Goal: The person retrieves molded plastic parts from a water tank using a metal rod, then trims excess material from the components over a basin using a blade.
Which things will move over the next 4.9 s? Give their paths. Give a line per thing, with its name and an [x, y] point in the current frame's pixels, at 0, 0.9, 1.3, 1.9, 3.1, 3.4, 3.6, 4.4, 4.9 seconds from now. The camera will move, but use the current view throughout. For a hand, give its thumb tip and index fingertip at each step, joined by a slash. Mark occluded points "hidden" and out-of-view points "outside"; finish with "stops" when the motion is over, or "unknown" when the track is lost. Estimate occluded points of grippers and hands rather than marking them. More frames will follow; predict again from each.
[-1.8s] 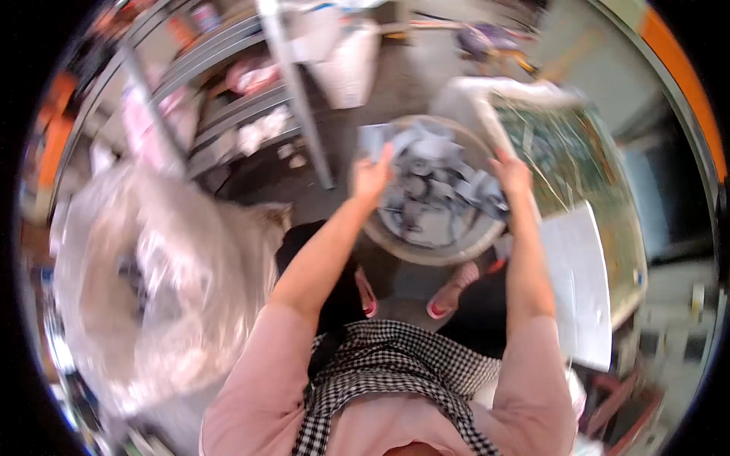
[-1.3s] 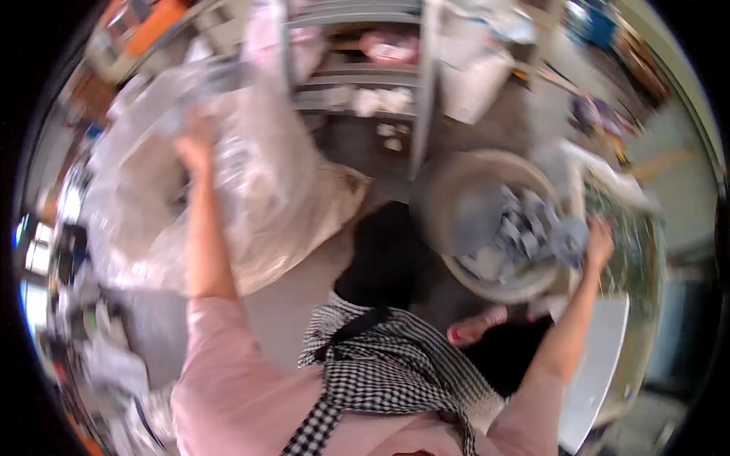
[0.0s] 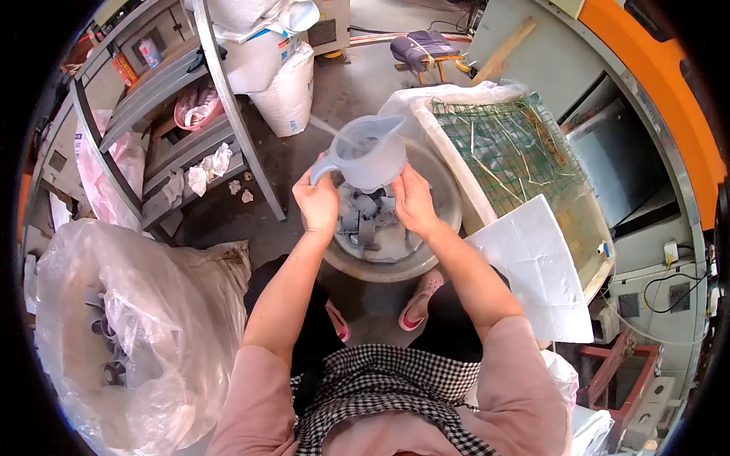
gray plastic jug top with handle: [365, 153] [391, 164] [403, 166] [397, 171] [322, 153] [344, 149] [359, 146] [353, 137] [364, 137]
gray plastic jug top with handle: hidden hidden hidden hidden [383, 192] [406, 154] [410, 147] [387, 134] [408, 152]
red-handled trimming knife: hidden hidden [411, 156] [417, 214] [403, 207] [431, 180] [429, 182] [418, 169] [425, 164]
left hand: [323, 161]/[334, 173] [351, 167]/[358, 183] [356, 165]/[362, 180] [366, 177]/[366, 187] [329, 148]/[334, 153] [361, 163]/[358, 161] [373, 170]/[373, 172] [319, 149]/[338, 176] [335, 151]/[350, 183]
right hand: [393, 172]/[392, 167] [400, 177]/[400, 164] [397, 184]/[399, 175] [401, 185]/[402, 200] [391, 194]/[393, 195] [423, 154]/[417, 156] [428, 151]/[422, 150] [419, 173]/[420, 175] [410, 184]/[409, 175]

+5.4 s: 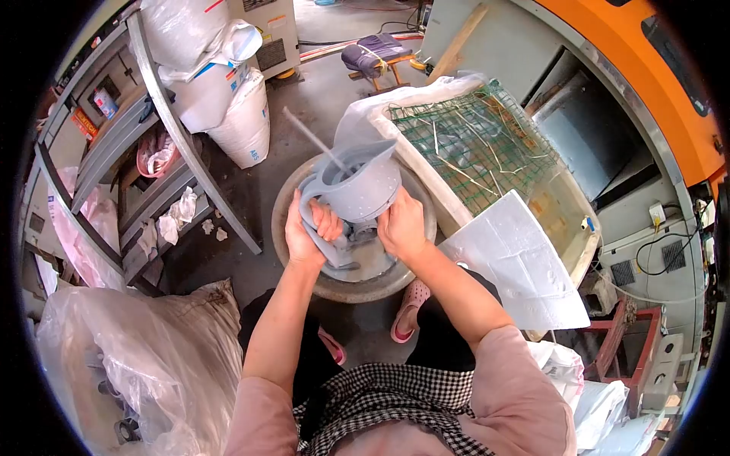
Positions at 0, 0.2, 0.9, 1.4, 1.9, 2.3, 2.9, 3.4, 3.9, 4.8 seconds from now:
gray plastic jug top with handle: [323, 182] [329, 177] [331, 174] [328, 172] [319, 214] [320, 235] [78, 361] hidden hidden hidden
gray plastic jug top with handle: [359, 182] [383, 191] [377, 179] [382, 176] [369, 178] [355, 188] [70, 346] hidden hidden hidden
gray plastic jug top with handle: hidden hidden hidden hidden hidden hidden hidden [362, 210] [366, 179] [360, 185]
red-handled trimming knife: [388, 182] [390, 179] [389, 173] [388, 170] [380, 193] [372, 203] [387, 210] [387, 195] [387, 180] [387, 163]
left hand: [294, 192]/[312, 223] [302, 193]/[322, 224] [309, 185]/[322, 217] [312, 183]/[325, 216] [321, 188]/[336, 205] [322, 198]/[338, 193] [65, 358]/[67, 352] [104, 282]/[91, 282] [294, 202]/[305, 209] [323, 186]/[332, 216]
right hand: [377, 200]/[382, 187] [380, 213]/[378, 201] [379, 202]/[371, 187] [383, 198]/[373, 182] [376, 194]/[382, 194] [371, 207]/[372, 201] [386, 220]/[391, 212] [362, 222]/[363, 216] [375, 181]/[370, 169] [372, 171]/[364, 164]

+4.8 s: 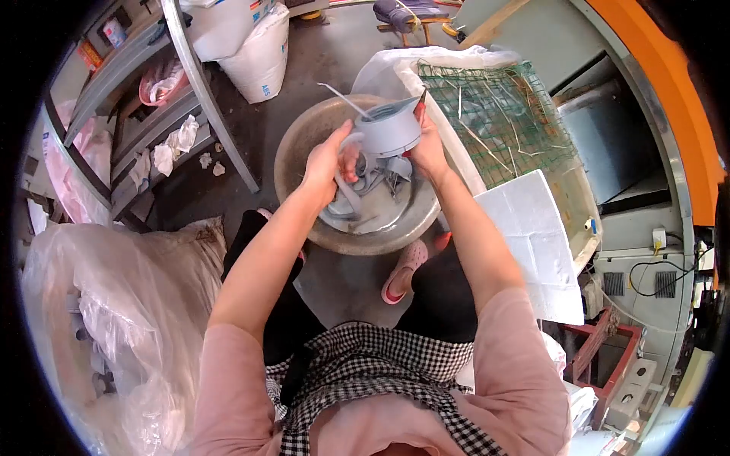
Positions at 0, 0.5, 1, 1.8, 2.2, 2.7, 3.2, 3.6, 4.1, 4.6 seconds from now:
gray plastic jug top with handle: [388, 128] [373, 125] [377, 120] [389, 129] [396, 134] [339, 108] [270, 118] [279, 117] [322, 102] [333, 92]
gray plastic jug top with handle: hidden hidden hidden hidden hidden hidden [323, 185] [367, 119] [385, 107] [386, 107]
red-handled trimming knife: [420, 111] hidden hidden hidden [401, 125] [393, 133] [327, 181] [380, 139] [406, 141] [411, 131]
left hand: [348, 120]/[352, 154] [317, 128]/[326, 157] [327, 124]/[331, 154] [346, 130]/[356, 150] [348, 130]/[348, 159] [307, 120]/[316, 132] [260, 119]/[270, 120] [288, 124]/[289, 128] [328, 131]/[343, 145] [300, 120]/[320, 148]
right hand: [402, 116]/[395, 107] [399, 136]/[403, 129] [400, 140]/[406, 121] [396, 150]/[384, 134] [399, 159]/[393, 142] [387, 140]/[394, 141] [317, 188]/[324, 182] [387, 118]/[377, 113] [423, 112]/[412, 109] [397, 138]/[402, 124]

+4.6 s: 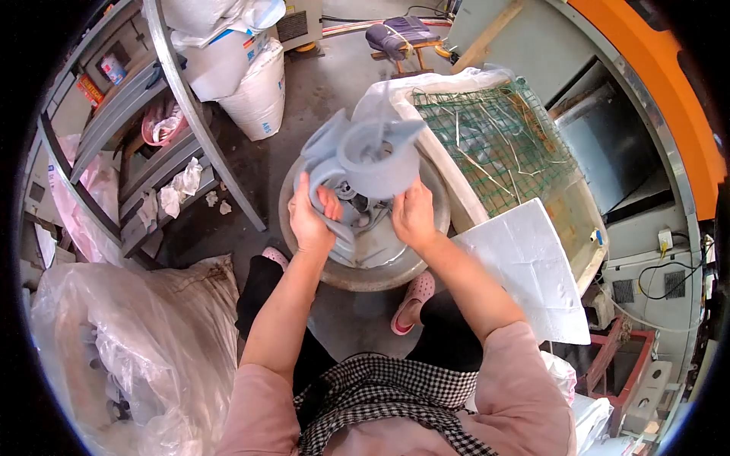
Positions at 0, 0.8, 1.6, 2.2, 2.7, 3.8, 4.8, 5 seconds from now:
gray plastic jug top with handle: [326, 146] [355, 152] [321, 172] [302, 169] [311, 171] [308, 172] [261, 185] [259, 178]
gray plastic jug top with handle: [379, 157] [403, 167] [366, 156] [361, 195] [365, 203] [365, 195] [344, 202] [338, 195]
red-handled trimming knife: [406, 176] [412, 160] [399, 187] hidden hidden hidden [404, 204] [430, 191]
left hand: [297, 176]/[318, 203] [328, 173]/[343, 203] [307, 175]/[319, 195] [316, 206]/[311, 214] [330, 218]/[319, 225] [333, 204]/[322, 203] [269, 235]/[279, 242] [270, 231]/[274, 236]
right hand: [392, 187]/[395, 173] [398, 188]/[394, 178] [397, 189]/[402, 186] [387, 207]/[390, 201] [398, 217]/[394, 207] [395, 190]/[401, 187] [393, 206]/[403, 196] [406, 199]/[417, 189]

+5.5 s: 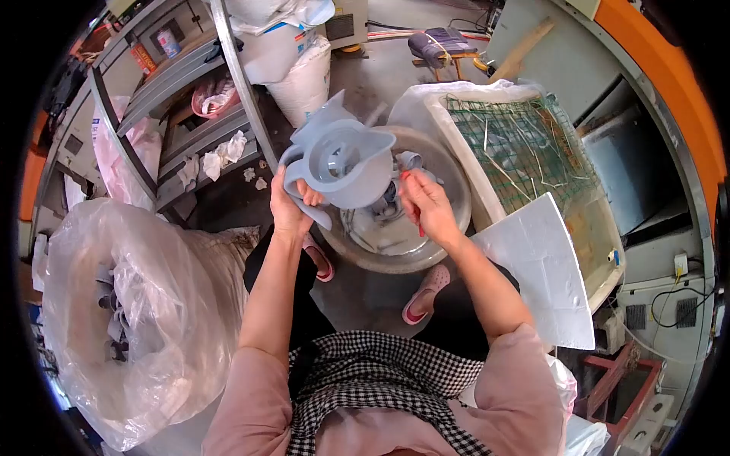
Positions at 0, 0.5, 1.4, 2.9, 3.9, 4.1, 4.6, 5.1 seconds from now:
gray plastic jug top with handle: [323, 125] [371, 130] [387, 104] [340, 141] hidden hidden hidden hidden
gray plastic jug top with handle: [348, 163] [383, 200] [384, 168] [378, 143] hidden hidden hidden hidden
red-handled trimming knife: [413, 199] hidden hidden hidden [435, 243] [538, 249] [563, 299] [564, 295]
white foam board: [538, 268] [538, 268] [538, 268] [538, 268] [538, 268] [538, 268] [520, 285] [523, 283]
long metal rod: hidden hidden hidden hidden [595, 256] [595, 256] [553, 275] [602, 316]
left hand: [277, 165]/[299, 189] [316, 154]/[328, 182] [339, 116]/[349, 128] [331, 141]/[338, 156] [437, 265]/[439, 222] [541, 260]/[539, 255] [564, 289]/[565, 288] [565, 286]/[566, 288]
right hand: [405, 179]/[401, 194] [397, 227]/[383, 211] [392, 198]/[381, 187] [422, 185]/[429, 185] [445, 238]/[441, 225] [572, 283]/[593, 258] [551, 340]/[558, 342] [610, 355]/[611, 352]

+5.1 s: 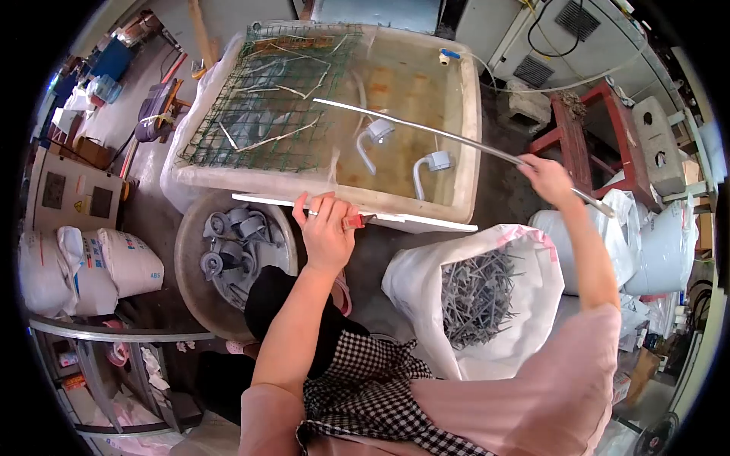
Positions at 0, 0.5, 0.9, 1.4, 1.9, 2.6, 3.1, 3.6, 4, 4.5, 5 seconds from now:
long metal rod: [468, 141] [525, 191] [463, 158] [464, 131] [589, 208] [531, 206] [419, 150] [474, 159] [448, 135] [403, 130] [452, 161]
gray plastic jug top with handle: [378, 132] [378, 136] [349, 110] hidden hidden hidden hidden hidden hidden hidden hidden
gray plastic jug top with handle: [437, 162] [437, 162] [437, 162] [437, 162] [443, 171] [401, 139] [348, 114] [343, 108] [342, 103] hidden hidden
right hand: [524, 168]/[524, 159] [562, 208]/[563, 205] [494, 174]/[494, 171] [479, 140]/[478, 135] [647, 233]/[648, 236] [548, 216]/[547, 212] [441, 159]/[445, 158] [510, 173]/[510, 171] [480, 149]/[482, 147] [429, 138]/[429, 136] [478, 168]/[478, 163]

